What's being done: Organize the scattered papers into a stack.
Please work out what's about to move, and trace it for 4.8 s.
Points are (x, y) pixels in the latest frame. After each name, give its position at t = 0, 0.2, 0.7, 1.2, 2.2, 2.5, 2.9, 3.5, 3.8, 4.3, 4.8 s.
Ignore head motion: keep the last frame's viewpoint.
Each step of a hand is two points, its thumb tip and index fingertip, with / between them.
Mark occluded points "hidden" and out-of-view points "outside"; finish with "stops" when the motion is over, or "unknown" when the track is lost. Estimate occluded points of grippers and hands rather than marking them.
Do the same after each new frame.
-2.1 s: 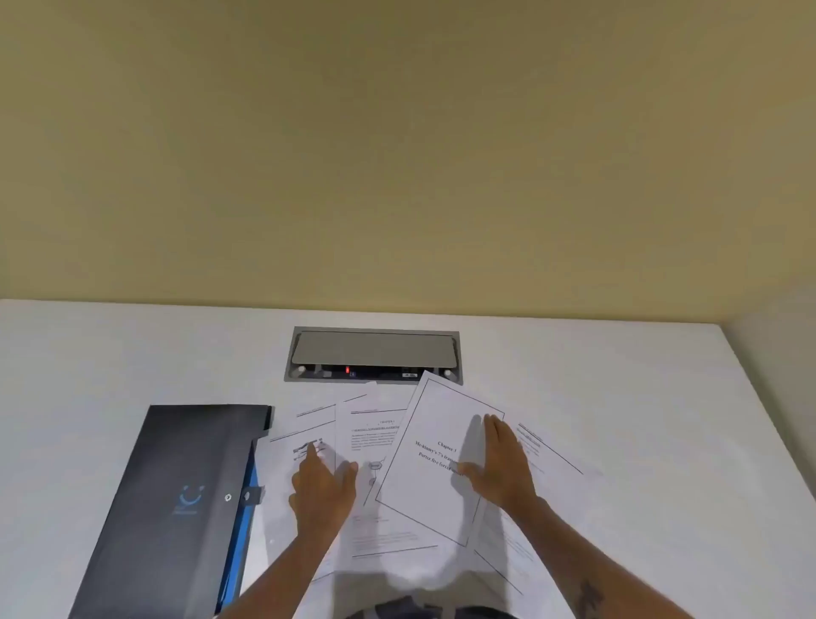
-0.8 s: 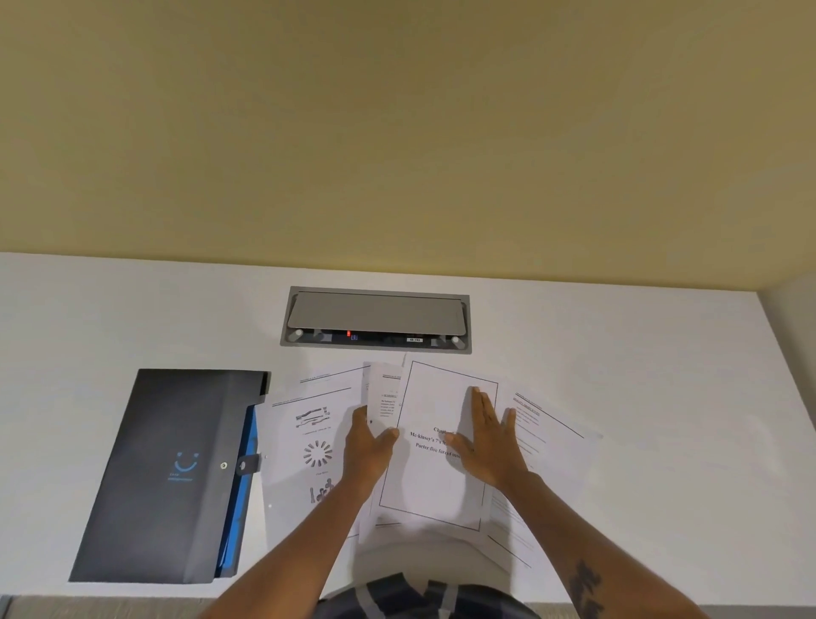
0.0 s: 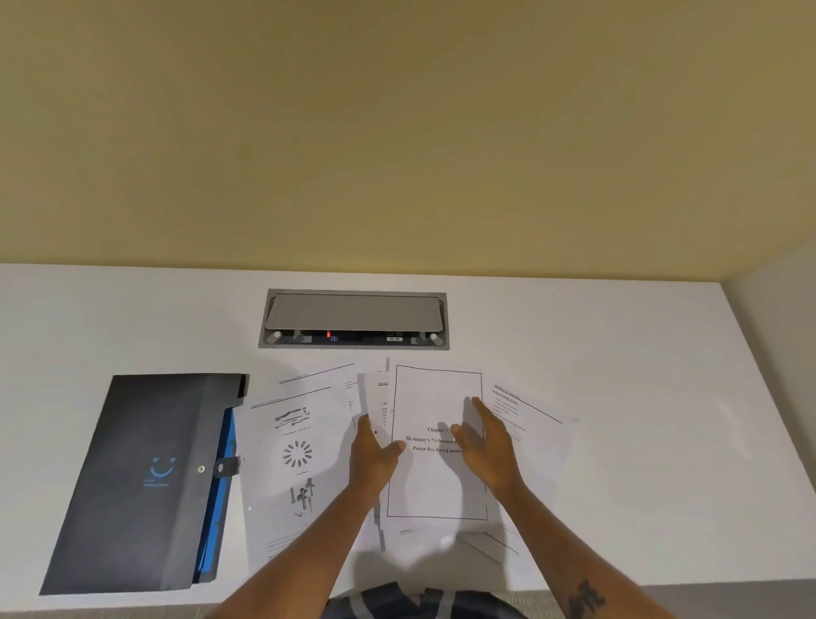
paper stack with chapter title page: (437, 442) (440, 444) (402, 445) (387, 459) (397, 476) (404, 483) (373, 488) (345, 499) (347, 490) (363, 482) (350, 486)
sheet with list and paragraphs: (525, 457) (525, 457) (508, 469) (505, 474) (485, 482) hidden hidden hidden hidden hidden hidden
sheet with printed table: hidden hidden (481, 421) (481, 421) (481, 421) (481, 421) (481, 421) (454, 463) (460, 473) (467, 514) hidden
left hand: (404, 445)/(378, 420) (409, 445)/(380, 419) (358, 449)/(327, 427) (346, 474)/(327, 447) (349, 488)/(340, 455) (356, 495)/(352, 470) (328, 507)/(311, 491) (299, 534)/(281, 525) (299, 527)/(285, 513) (308, 502)/(299, 482) (299, 513)/(284, 496)
right hand: (453, 426)/(473, 401) (452, 433)/(463, 409) (518, 464)/(569, 420) (523, 476)/(569, 427) (490, 443)/(476, 432) (451, 460)/(433, 448) (463, 421)/(474, 399) (463, 449)/(485, 388) (478, 447)/(487, 434) (466, 439)/(457, 446) (419, 435)/(409, 428)

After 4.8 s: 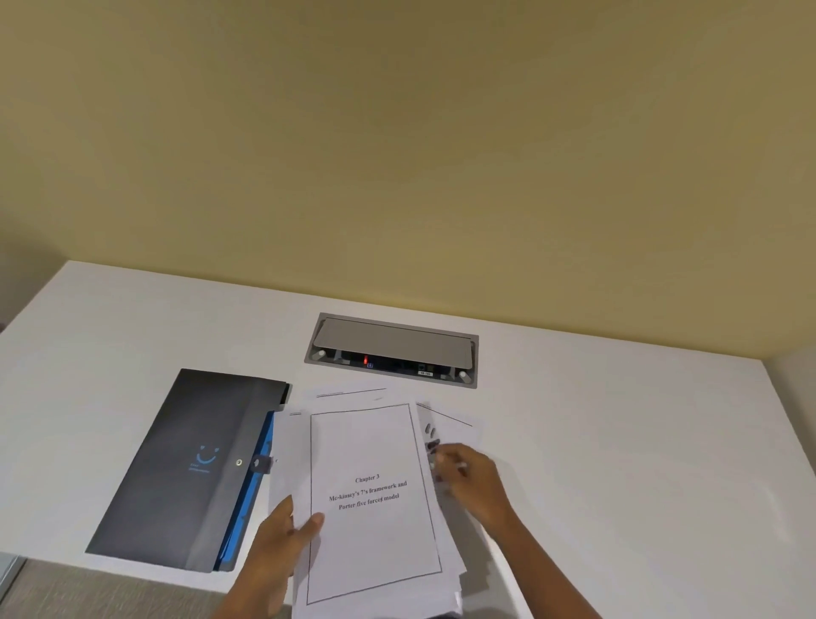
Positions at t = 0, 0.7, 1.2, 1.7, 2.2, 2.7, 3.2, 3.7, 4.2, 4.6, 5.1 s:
paper stack with chapter title page: (369, 495) (333, 497) (337, 489) (332, 503) (283, 526) (252, 554) (244, 541) (244, 519) (280, 499) (291, 502) (264, 526)
sheet with petal drawings: (442, 437) (417, 470) (416, 479) hidden hidden hidden hidden hidden hidden hidden hidden
sheet with spoked circle drawing: (287, 466) (287, 466) (287, 466) (287, 466) (287, 466) (284, 479) (271, 478) (299, 474) (290, 505) hidden hidden
sheet with dense text: (335, 397) (335, 397) (335, 397) (335, 397) (335, 397) (335, 397) (335, 397) (335, 397) (335, 397) (335, 397) (357, 451)
left hand: (321, 510)/(309, 495) (289, 530)/(277, 511) (290, 522)/(288, 500) (284, 532)/(283, 509) (237, 572)/(234, 548) (204, 606)/(195, 586) (198, 595)/(190, 575) (193, 569)/(193, 549) (224, 530)/(230, 507) (242, 540)/(246, 514) (213, 577)/(217, 553)
right hand: (438, 458)/(430, 449) (440, 494)/(469, 436) (469, 451)/(462, 451) (396, 471)/(375, 471) (339, 455)/(353, 439) (340, 478)/(370, 406) (340, 478)/(378, 410) (381, 444)/(386, 438) (354, 435)/(349, 435) (321, 459)/(310, 459) (363, 451)/(383, 378)

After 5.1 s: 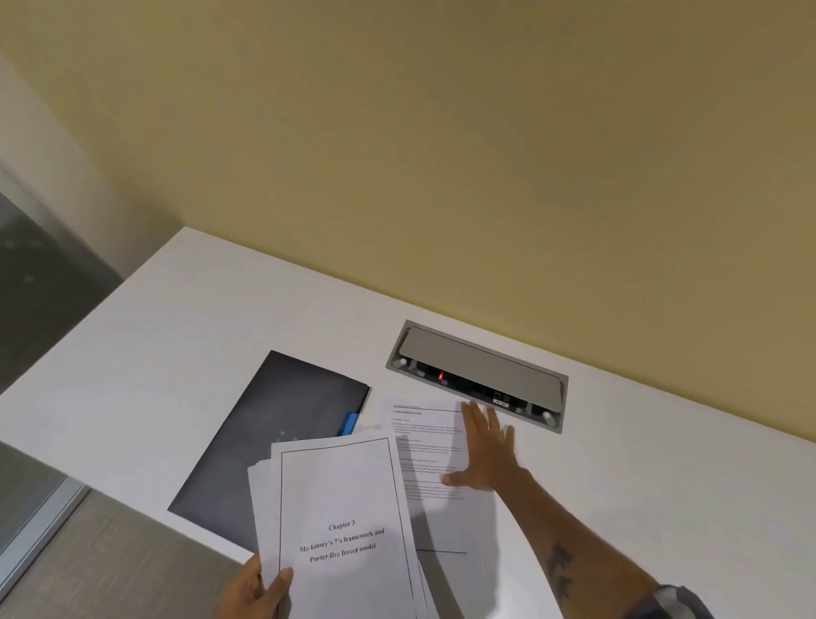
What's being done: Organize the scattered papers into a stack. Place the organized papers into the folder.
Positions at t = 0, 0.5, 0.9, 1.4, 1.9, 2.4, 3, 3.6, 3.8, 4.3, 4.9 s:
paper stack with chapter title page: (342, 536) (355, 525) (377, 521) (407, 516) (438, 517) (482, 474) (485, 489) (482, 480) (482, 480) (485, 545) (493, 548)
sheet with dense text: (431, 475) (438, 480) (471, 504) (500, 535) hidden hidden hidden hidden hidden hidden hidden
left hand: (289, 577)/(297, 554) (302, 559)/(300, 535) (321, 549)/(327, 527) (356, 538)/(356, 515) (380, 523)/(377, 502) (423, 476)/(425, 448) (433, 481)/(429, 452) (433, 480)/(428, 452) (431, 474)/(430, 453) (313, 513)/(298, 466) (307, 505)/(294, 460)
right hand: (439, 477)/(467, 403) (439, 489)/(479, 428) (492, 503)/(485, 476) (497, 513)/(483, 498) (508, 497)/(480, 500) (530, 494)/(537, 468) (518, 517)/(526, 498) (511, 507)/(520, 488) (512, 504)/(521, 486) (513, 559)/(517, 557) (526, 566)/(527, 549)

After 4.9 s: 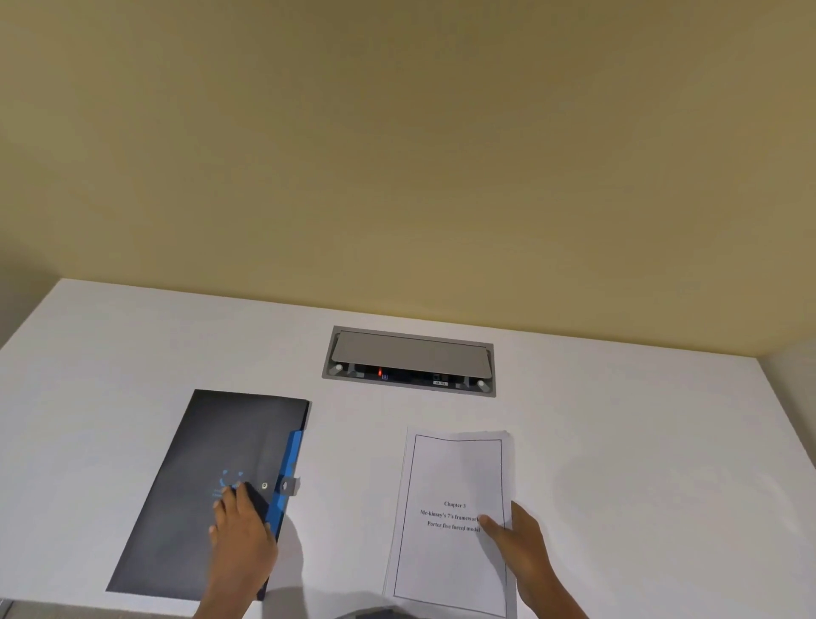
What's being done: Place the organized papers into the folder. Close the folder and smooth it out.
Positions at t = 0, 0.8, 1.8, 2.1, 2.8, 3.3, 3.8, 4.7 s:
black folder with blue pockets: (216, 490) (334, 474) (392, 474) (401, 478) (399, 496) (388, 492) stops
paper stack with chapter title page: (453, 517) (491, 463) (422, 475) (410, 462) hidden hidden hidden hidden
left hand: (266, 536)/(242, 496) (321, 491)/(320, 453) (420, 494)/(389, 474) (395, 509)/(402, 477) (442, 523)/(423, 484) (421, 564)/(395, 506) (420, 539)/(395, 484) (380, 501)/(364, 466)
right hand: (484, 523)/(482, 507) (528, 471)/(534, 455) (429, 462)/(437, 441) (403, 477)/(410, 465) (464, 506)/(460, 505) (469, 503)/(460, 501) (436, 504)/(432, 492) (436, 491)/(445, 493)

